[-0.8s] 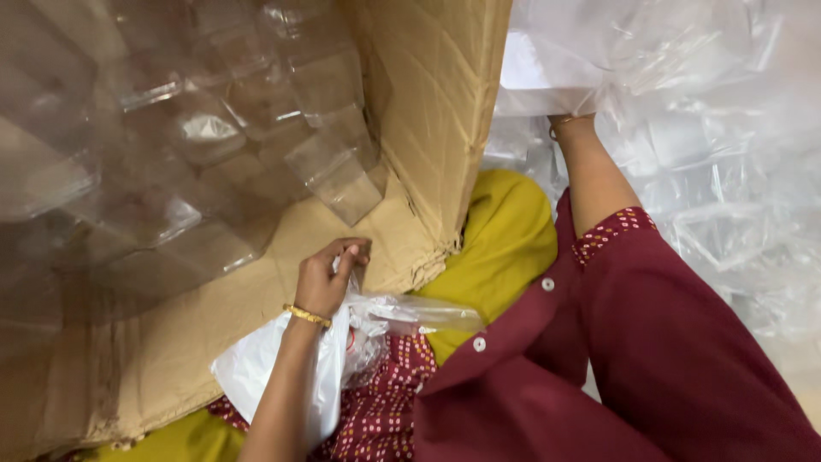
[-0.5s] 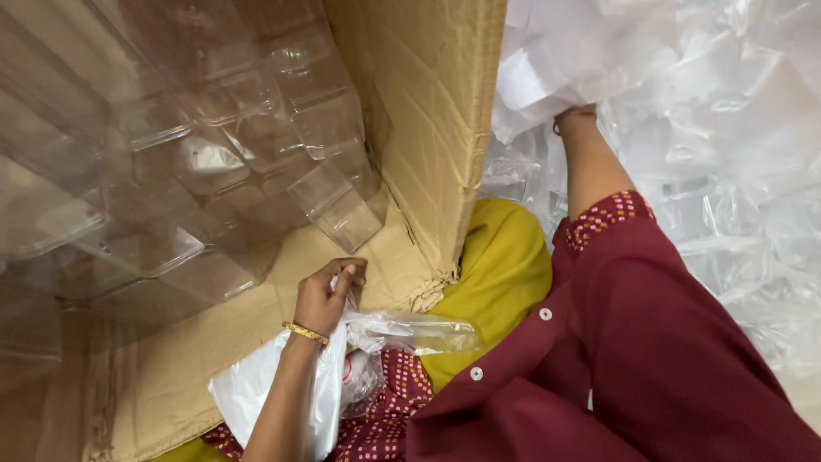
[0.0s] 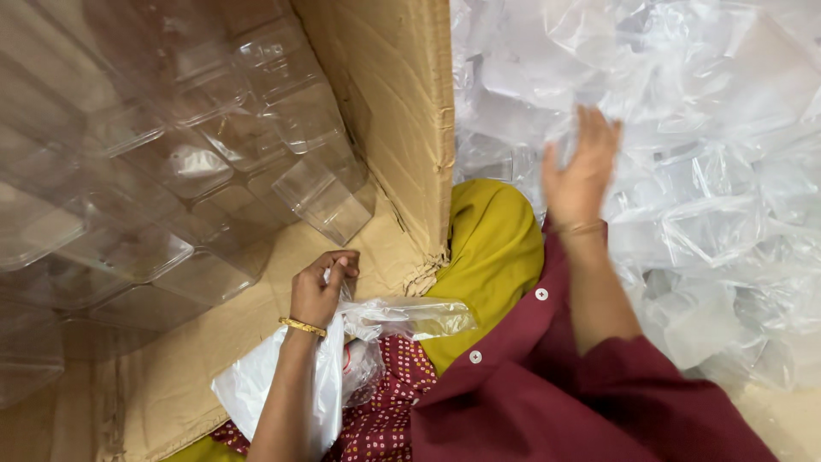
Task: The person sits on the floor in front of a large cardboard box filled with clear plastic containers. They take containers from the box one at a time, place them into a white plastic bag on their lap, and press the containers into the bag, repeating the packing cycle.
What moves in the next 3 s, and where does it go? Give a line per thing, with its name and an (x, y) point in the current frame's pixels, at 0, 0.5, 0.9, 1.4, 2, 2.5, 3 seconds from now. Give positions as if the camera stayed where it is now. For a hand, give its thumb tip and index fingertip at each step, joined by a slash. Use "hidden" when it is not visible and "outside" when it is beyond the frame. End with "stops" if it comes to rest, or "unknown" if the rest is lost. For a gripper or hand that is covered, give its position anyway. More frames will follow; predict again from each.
left hand: (344, 259)/(353, 255) (341, 260)/(350, 255) (344, 259)/(353, 254) (345, 256)/(354, 251) (337, 257)/(349, 251) (326, 246)/(348, 247) (258, 261)/(316, 239)
right hand: (549, 146)/(581, 105) (432, 116)/(419, 71) (426, 90)/(431, 42) (447, 89)/(442, 27) (517, 175)/(542, 108) (520, 112)/(527, 48) (434, 174)/(415, 161)

